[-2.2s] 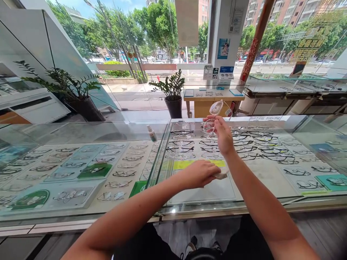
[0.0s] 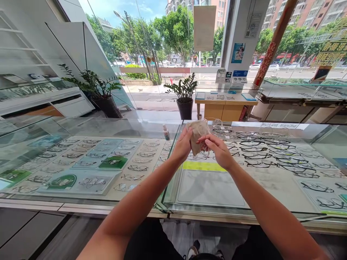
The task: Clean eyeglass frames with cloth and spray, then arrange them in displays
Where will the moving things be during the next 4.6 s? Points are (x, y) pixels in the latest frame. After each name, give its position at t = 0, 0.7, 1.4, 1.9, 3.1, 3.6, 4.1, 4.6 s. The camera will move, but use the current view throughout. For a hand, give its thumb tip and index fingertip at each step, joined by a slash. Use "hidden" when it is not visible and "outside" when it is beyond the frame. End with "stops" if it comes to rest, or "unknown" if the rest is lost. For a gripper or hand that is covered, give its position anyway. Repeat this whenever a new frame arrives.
clear-framed eyeglasses: (209, 137) (203, 139) (204, 141) (205, 141) (205, 144) (211, 126) (215, 116) (214, 115)
beige cleaning cloth: (197, 135) (198, 138) (199, 140) (199, 138) (200, 141) (201, 116) (200, 109) (199, 108)
left hand: (194, 126)/(196, 125) (200, 131)/(193, 130) (201, 132)/(204, 138) (206, 138)/(203, 137) (202, 133)/(201, 139) (211, 115)/(206, 114) (204, 95)/(204, 107) (212, 101)/(204, 105)
right hand: (205, 139)/(198, 142) (203, 141)/(197, 145) (204, 141)/(198, 149) (205, 140)/(201, 149) (203, 141)/(201, 151) (208, 119)/(206, 130) (212, 109)/(211, 121) (208, 112)/(207, 122)

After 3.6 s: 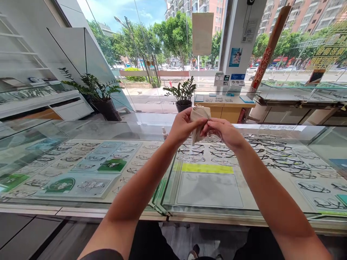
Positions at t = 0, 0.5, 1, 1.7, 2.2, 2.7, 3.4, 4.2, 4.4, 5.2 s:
clear-framed eyeglasses: (209, 129) (212, 120) (211, 120) (211, 119) (210, 119) (208, 117) (215, 99) (216, 100) (215, 101) (214, 102)
beige cleaning cloth: (199, 121) (199, 117) (197, 115) (198, 115) (197, 116) (196, 116) (201, 119) (203, 123) (204, 124) (205, 127)
left hand: (208, 119)/(203, 118) (201, 101)/(201, 112) (209, 106)/(202, 110) (208, 115)/(204, 110) (196, 100)/(198, 111) (203, 105)/(202, 107) (198, 99)/(203, 107) (203, 104)/(207, 116) (203, 105)/(209, 116) (211, 112)/(211, 119)
right hand: (205, 123)/(204, 133) (209, 114)/(208, 124) (205, 116)/(204, 126) (207, 114)/(206, 125) (205, 114)/(204, 125) (202, 114)/(203, 124) (217, 100)/(211, 106) (219, 98)/(212, 105) (217, 99)/(210, 104) (216, 98)/(210, 102)

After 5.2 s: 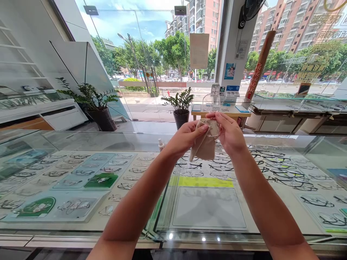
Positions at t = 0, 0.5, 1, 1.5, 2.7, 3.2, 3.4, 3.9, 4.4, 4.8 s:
left hand: (210, 126)/(210, 132) (216, 137)/(216, 129) (217, 136)/(215, 127) (211, 123)/(208, 130) (215, 128)/(212, 125) (209, 121)/(209, 129) (212, 129)/(211, 128) (212, 123)/(210, 125) (207, 119)/(209, 127) (202, 116)/(207, 124)
right hand: (215, 112)/(209, 116) (216, 111)/(210, 114) (216, 110)/(209, 113) (214, 111)/(206, 115) (210, 113)/(202, 118) (212, 116)/(204, 117) (214, 116)/(207, 116) (209, 117)/(201, 117) (212, 115)/(203, 117) (220, 112)/(212, 112)

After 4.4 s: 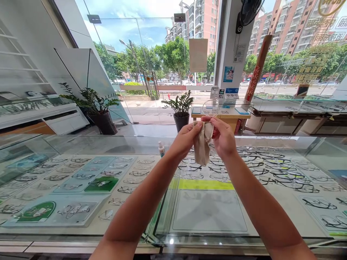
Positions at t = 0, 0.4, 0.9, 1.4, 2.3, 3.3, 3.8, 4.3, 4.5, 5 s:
clear-framed eyeglasses: (209, 118) (210, 121) (206, 119) (220, 114) (209, 118) (223, 113) (218, 124) (214, 131) (213, 132) (206, 122)
beige cleaning cloth: (202, 143) (202, 140) (197, 136) (210, 146) (199, 132) (222, 206) stops
left hand: (205, 122)/(208, 129) (201, 119)/(206, 126) (199, 117)/(205, 121) (213, 128)/(214, 134) (202, 119)/(205, 125) (246, 204)/(236, 200) (209, 137)/(201, 119) (213, 145)/(208, 115) (212, 147)/(207, 118) (201, 129)/(185, 107)
right hand: (210, 118)/(202, 120) (218, 115)/(210, 115) (204, 123)/(200, 120) (217, 116)/(212, 116) (201, 129)/(200, 135) (228, 120)/(222, 126) (226, 128)/(221, 140) (222, 136)/(219, 148) (219, 131)/(215, 150) (238, 110)/(220, 114)

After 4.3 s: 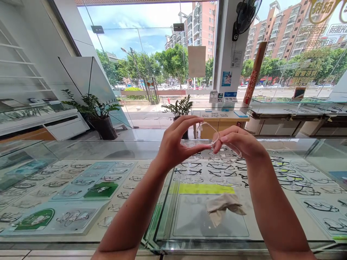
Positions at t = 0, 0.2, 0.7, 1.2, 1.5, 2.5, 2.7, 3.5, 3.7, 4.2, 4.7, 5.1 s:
clear-framed eyeglasses: (211, 136) (210, 137) (204, 127) (196, 117) (198, 115) (198, 117) (198, 117) (199, 117) (199, 115) (197, 117) stops
left hand: (211, 149)/(205, 121) (210, 151)/(205, 123) (199, 133)/(184, 113) (193, 123)/(173, 112) (192, 122)/(179, 109) (191, 122)/(181, 110) (191, 122)/(181, 110) (190, 123)/(180, 110) (191, 123)/(180, 110) (192, 125)/(178, 111) (192, 124)/(176, 112) (195, 126)/(177, 115)
right hand: (219, 140)/(216, 151) (215, 136)/(213, 154) (232, 116)/(217, 119) (208, 126)/(215, 110) (211, 122)/(219, 110) (210, 124)/(217, 114) (210, 125)/(217, 114) (210, 124)/(218, 116) (211, 123)/(218, 113) (209, 124)/(215, 112) stops

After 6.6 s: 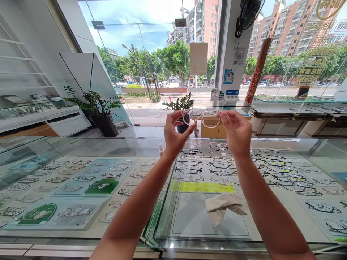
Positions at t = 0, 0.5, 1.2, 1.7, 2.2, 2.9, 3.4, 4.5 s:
clear-framed eyeglasses: (200, 119) (201, 121) (201, 126) (204, 129) (204, 123) (199, 128) (200, 139) (197, 144)
left hand: (196, 125)/(182, 113) (197, 125)/(184, 115) (201, 133)/(196, 114) (202, 134)/(196, 113) (195, 125)/(197, 126) (199, 129)/(198, 132) (194, 138)/(194, 138) (193, 145)/(193, 145)
right hand: (222, 114)/(219, 115) (222, 114)/(217, 114) (209, 129)/(208, 130) (208, 132)/(207, 133) (208, 126)/(208, 127) (204, 131)/(201, 131) (218, 120)/(216, 127) (209, 125)/(210, 132)

